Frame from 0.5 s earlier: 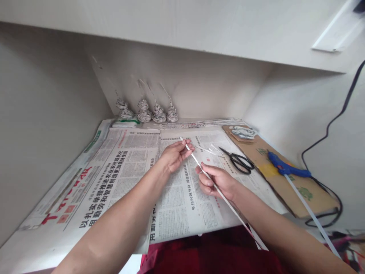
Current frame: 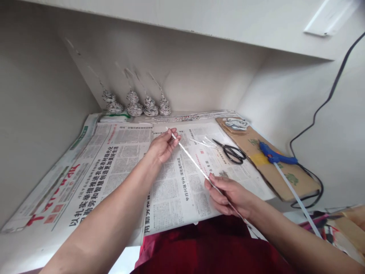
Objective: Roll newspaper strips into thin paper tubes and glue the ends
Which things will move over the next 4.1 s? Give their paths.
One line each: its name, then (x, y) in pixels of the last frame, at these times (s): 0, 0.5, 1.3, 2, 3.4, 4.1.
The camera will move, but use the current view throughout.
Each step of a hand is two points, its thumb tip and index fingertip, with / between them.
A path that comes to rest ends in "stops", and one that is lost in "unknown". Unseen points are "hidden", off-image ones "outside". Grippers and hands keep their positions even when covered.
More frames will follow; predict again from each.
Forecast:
thin rolled newspaper tube: (206, 177) (205, 176) (208, 180) (208, 178) (201, 173) (204, 169)
left hand: (171, 130)/(175, 130) (168, 130)/(172, 129) (170, 131)/(174, 130) (170, 131)/(175, 130) (177, 134)/(180, 133) (181, 137)/(183, 133)
right hand: (211, 174)/(207, 190) (211, 173)/(208, 190) (205, 166)/(202, 181) (198, 160)/(197, 172) (183, 149)/(185, 157) (186, 142)/(185, 153)

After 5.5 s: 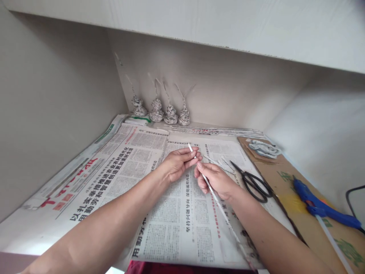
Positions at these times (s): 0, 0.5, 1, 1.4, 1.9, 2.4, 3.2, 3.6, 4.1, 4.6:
thin rolled newspaper tube: (216, 199) (216, 203) (222, 214) (223, 212) (224, 215) (222, 221) (227, 237) (228, 242) (226, 236) (226, 234)
blue hot glue gun: (317, 206) (317, 206) (317, 206) (317, 206) (317, 206) (317, 206) (347, 203) (302, 205) (252, 192) (249, 192)
left hand: (195, 154)/(198, 149) (198, 156)/(199, 150) (209, 165)/(208, 159) (208, 166)/(205, 162) (205, 163)/(205, 160) (203, 164)/(205, 163) (208, 169)/(208, 166) (215, 174)/(213, 170) stops
right hand: (198, 162)/(197, 176) (203, 159)/(205, 167) (202, 161)/(204, 162) (205, 159)/(205, 163) (207, 156)/(208, 160) (262, 175)/(253, 173) (346, 213)/(330, 197) (296, 220)/(283, 222) (247, 204)/(244, 209) (246, 204)/(245, 208)

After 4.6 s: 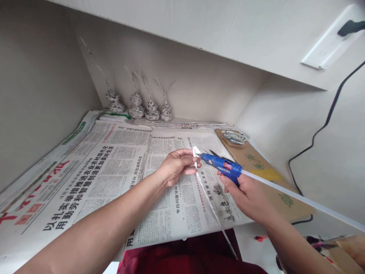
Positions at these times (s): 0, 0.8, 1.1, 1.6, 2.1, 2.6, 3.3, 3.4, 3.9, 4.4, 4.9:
thin rolled newspaper tube: (210, 204) (211, 203) (211, 203) (215, 211) (218, 213) (217, 200) (217, 200) (217, 200) (215, 199) (218, 196) (214, 198)
blue hot glue gun: (225, 167) (230, 168) (232, 168) (277, 174) (276, 179) stops

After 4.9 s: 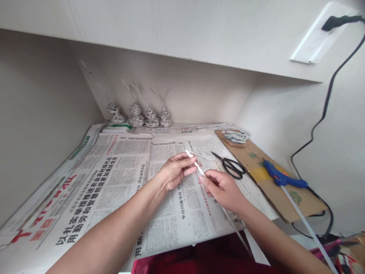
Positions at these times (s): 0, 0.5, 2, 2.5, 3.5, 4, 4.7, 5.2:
thin rolled newspaper tube: (217, 202) (217, 201) (214, 200) (207, 191) (198, 134) hidden hidden hidden
left hand: (196, 159)/(194, 157) (197, 159)/(197, 157) (182, 146)/(183, 148) (171, 140)/(173, 141) (175, 145)/(174, 152) (175, 142)/(174, 151) (173, 146)/(170, 149) (171, 147)/(169, 145)
right hand: (202, 179)/(208, 188) (204, 175)/(201, 188) (204, 180)/(199, 191) (216, 205)/(218, 217) (213, 124)/(208, 127) (193, 150)/(191, 153) (195, 153)/(192, 155) (226, 136)/(229, 129)

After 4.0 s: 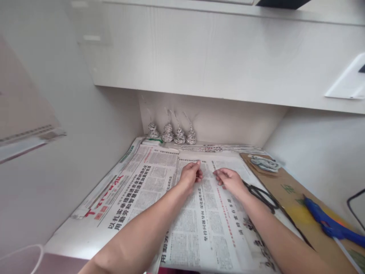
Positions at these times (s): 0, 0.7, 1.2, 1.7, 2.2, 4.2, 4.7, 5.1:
crumpled gray-white cloth: (264, 164) (264, 164) (272, 165) (260, 164) (261, 164) (271, 168) (274, 170) (274, 170)
left hand: (201, 161)/(199, 169) (199, 164)/(196, 167) (196, 165)/(195, 163) (197, 162)/(196, 170) (197, 164)/(197, 167) (268, 167)/(262, 163) (247, 152)/(241, 154) (146, 157)/(142, 157)
right hand: (217, 171)/(215, 173) (219, 174)/(216, 176) (254, 162)/(257, 155) (264, 166)/(263, 168) (265, 166)/(266, 164) (221, 176)/(220, 174) (222, 172)/(220, 173) (223, 169)/(222, 172)

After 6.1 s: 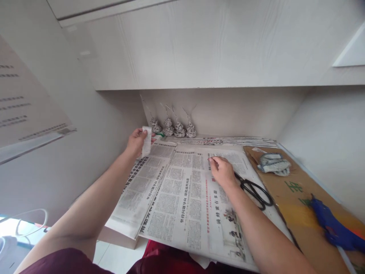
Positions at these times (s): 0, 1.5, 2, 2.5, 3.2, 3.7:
flat newspaper strip with blue patch: (144, 151) (172, 208) (163, 231) (169, 231) (182, 215) (185, 216)
left hand: (147, 130)/(148, 129) (119, 216)/(114, 225) unknown
right hand: (211, 160)/(209, 162) (216, 154)/(212, 161) (208, 159)/(208, 167) (208, 159)/(197, 166) (213, 160)/(201, 159) (228, 155)/(223, 157)

